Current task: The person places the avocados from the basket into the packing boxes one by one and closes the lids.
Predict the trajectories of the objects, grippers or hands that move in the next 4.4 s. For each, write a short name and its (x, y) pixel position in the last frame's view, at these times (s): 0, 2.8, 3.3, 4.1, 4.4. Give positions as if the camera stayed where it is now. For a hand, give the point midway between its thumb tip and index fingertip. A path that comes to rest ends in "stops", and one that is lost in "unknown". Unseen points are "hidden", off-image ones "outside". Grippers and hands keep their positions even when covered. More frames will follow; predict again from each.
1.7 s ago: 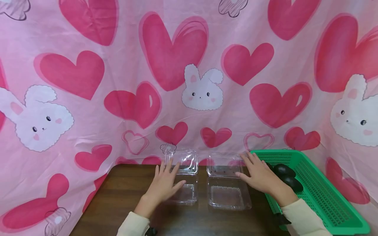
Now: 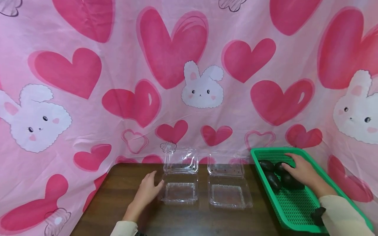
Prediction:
left hand: (158, 178) (161, 188) stops
right hand: (286, 161) (293, 175) (292, 177) (289, 179) (289, 179)

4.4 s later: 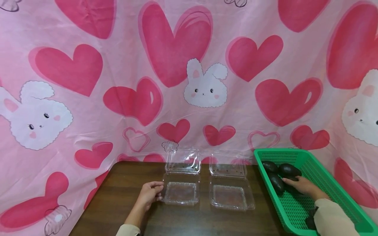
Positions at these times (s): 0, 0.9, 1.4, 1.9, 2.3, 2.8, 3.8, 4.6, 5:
dark avocado: (293, 187) (296, 187) (298, 185) (297, 177) (290, 168) (279, 165) (254, 160) (229, 166) (216, 170)
right hand: (293, 181) (297, 179) (295, 177) (295, 170) (291, 161) unknown

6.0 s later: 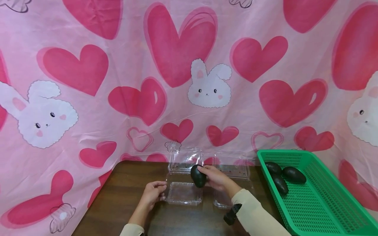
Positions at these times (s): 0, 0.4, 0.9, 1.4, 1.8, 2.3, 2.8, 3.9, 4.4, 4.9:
dark avocado: (198, 176) (192, 178) (185, 181) (181, 185) (179, 187) (179, 188) stops
right hand: (197, 170) (191, 172) (184, 176) (181, 179) (180, 183) (179, 184) (179, 185) (182, 185) (184, 182) (187, 180)

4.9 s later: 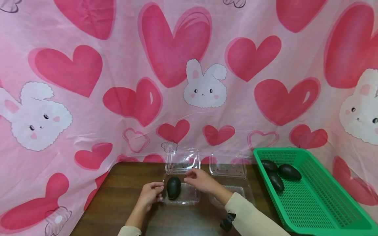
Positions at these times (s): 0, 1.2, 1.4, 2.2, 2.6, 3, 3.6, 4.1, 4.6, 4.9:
right hand: (184, 180) (226, 168) (232, 166) (255, 156) (265, 153) (275, 156) (281, 165) (280, 170) (278, 174) (275, 177)

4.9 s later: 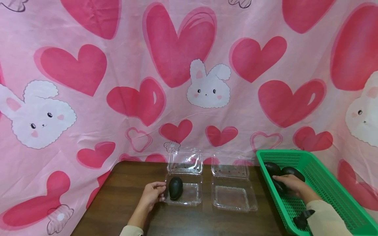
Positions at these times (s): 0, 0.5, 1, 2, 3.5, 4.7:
dark avocado: (279, 186) (280, 187) (280, 187) (280, 187) (280, 170) (255, 160)
right hand: (278, 179) (279, 180) (279, 180) (279, 180) (284, 163) (258, 154)

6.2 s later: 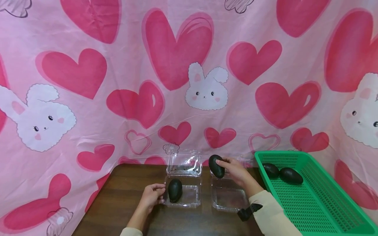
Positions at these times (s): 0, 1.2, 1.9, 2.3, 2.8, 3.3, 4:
dark avocado: (217, 167) (195, 179) (189, 185) (188, 187) stops
right hand: (217, 162) (195, 176) (188, 183) (186, 185) (186, 186) (186, 186) (192, 173)

